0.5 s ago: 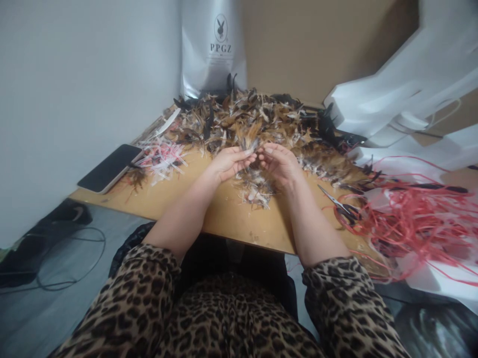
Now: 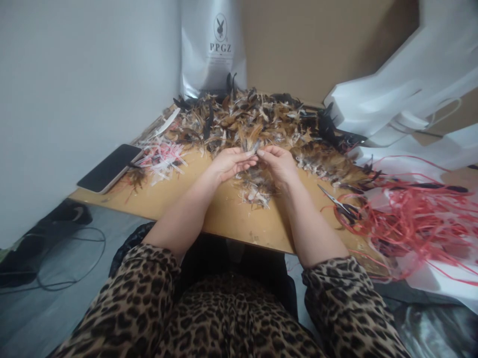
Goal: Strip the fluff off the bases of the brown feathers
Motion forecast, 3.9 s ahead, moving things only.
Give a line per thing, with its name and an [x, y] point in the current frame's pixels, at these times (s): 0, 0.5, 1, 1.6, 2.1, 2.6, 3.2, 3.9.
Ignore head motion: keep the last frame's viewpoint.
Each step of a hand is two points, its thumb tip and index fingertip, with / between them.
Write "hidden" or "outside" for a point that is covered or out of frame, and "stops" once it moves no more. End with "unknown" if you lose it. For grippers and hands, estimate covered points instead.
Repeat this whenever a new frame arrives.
right hand: [257, 151]/[261, 156] [255, 151]/[260, 157] [254, 152]/[259, 156] [261, 172]/[256, 170] [263, 153]/[269, 158] [256, 152]/[264, 158] [259, 161]/[261, 162] [261, 164]/[262, 165]

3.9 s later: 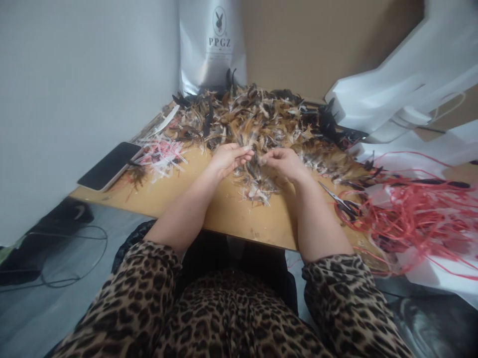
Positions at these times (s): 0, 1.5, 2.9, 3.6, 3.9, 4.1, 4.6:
single brown feather: hidden hidden [257, 144] [263, 143] [261, 138] [274, 139] hidden
right hand: [262, 161]/[263, 162] [256, 148]/[258, 151] [264, 151]/[258, 151] [268, 144]/[266, 142] [262, 142]/[259, 150] [276, 136]/[270, 142] unknown

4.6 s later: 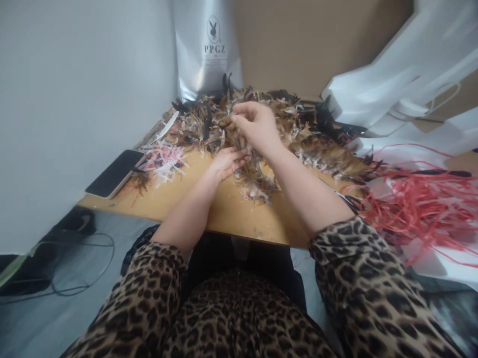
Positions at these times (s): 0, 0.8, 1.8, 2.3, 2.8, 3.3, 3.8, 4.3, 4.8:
bunch of brown feathers: [240, 138] [232, 130] [241, 135] [246, 139] [247, 140] [247, 139] [243, 134] [242, 133] [247, 137]
single brown feather: hidden [245, 152] [257, 144] [254, 147] hidden hidden hidden hidden hidden
left hand: [249, 151]/[246, 151] [238, 142]/[239, 141] [244, 148]/[246, 147] [247, 154]/[252, 153] [250, 154]/[250, 154] [252, 153]/[251, 152] [251, 147]/[249, 148] [250, 146]/[248, 146] [251, 152]/[252, 152]

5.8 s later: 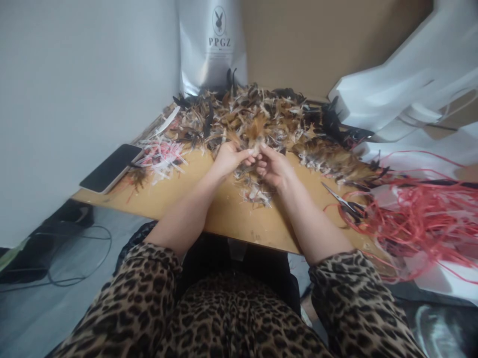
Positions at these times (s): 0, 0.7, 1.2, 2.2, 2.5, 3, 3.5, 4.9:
bunch of brown feathers: [255, 133] [254, 139] [256, 141] [256, 141] [256, 141] [256, 141] [256, 144] [259, 144]
left hand: [257, 151]/[254, 154] [256, 155]/[255, 156] [257, 158]/[256, 159] [256, 158]/[257, 158] [257, 158]/[255, 160] [256, 160]/[255, 163] [255, 165]/[254, 169] [256, 164]/[257, 166]
right hand: [259, 142]/[260, 154] [259, 144]/[266, 156] [256, 147]/[262, 157] [258, 144]/[262, 155] [257, 146]/[261, 155] [253, 152]/[257, 155] stops

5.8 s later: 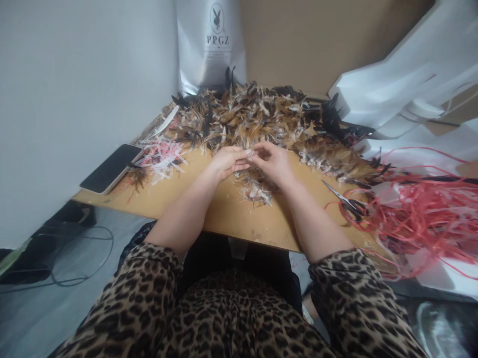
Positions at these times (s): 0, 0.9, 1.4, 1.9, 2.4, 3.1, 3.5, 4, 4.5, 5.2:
bunch of brown feathers: [252, 138] [257, 138] [241, 128] [240, 129] [242, 129] [243, 132] [247, 134] [254, 134] [250, 135] [242, 127]
left hand: [253, 151]/[250, 154] [257, 155]/[257, 159] [249, 141]/[250, 145] [247, 139]/[247, 143] [247, 143]/[247, 145] [245, 147]/[251, 146] [248, 150]/[252, 149] [253, 152]/[256, 154] [252, 150]/[253, 151] [248, 142]/[248, 145]
right hand: [249, 158]/[251, 150] [255, 149]/[263, 153] [263, 151]/[264, 153] [259, 163]/[260, 163] [266, 152]/[264, 154] [259, 154]/[255, 153] [257, 155]/[253, 156] [257, 145]/[257, 156] [258, 141]/[263, 150] [260, 144]/[262, 148]

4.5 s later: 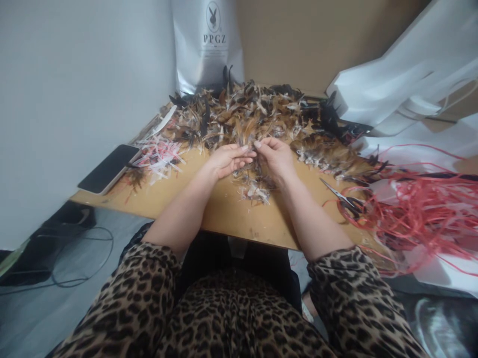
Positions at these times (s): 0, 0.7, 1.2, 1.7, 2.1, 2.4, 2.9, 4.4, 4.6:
bunch of brown feathers: [246, 133] [238, 126] [218, 116] [222, 113] [228, 118] [228, 118] [216, 115] [232, 129] [231, 128]
left hand: [249, 149]/[251, 150] [245, 141]/[245, 144] [227, 129]/[228, 128] [228, 132]/[228, 130] [232, 135]/[234, 135] [233, 136]/[234, 135] [224, 129]/[225, 129] [239, 145]/[241, 146] [240, 145]/[240, 148]
right hand: [255, 139]/[260, 149] [257, 143]/[259, 147] [247, 147]/[247, 149] [231, 132]/[237, 138] [244, 122]/[249, 130] [247, 124]/[250, 131] [240, 145]/[241, 145] [243, 140]/[238, 142] [243, 139]/[238, 141]

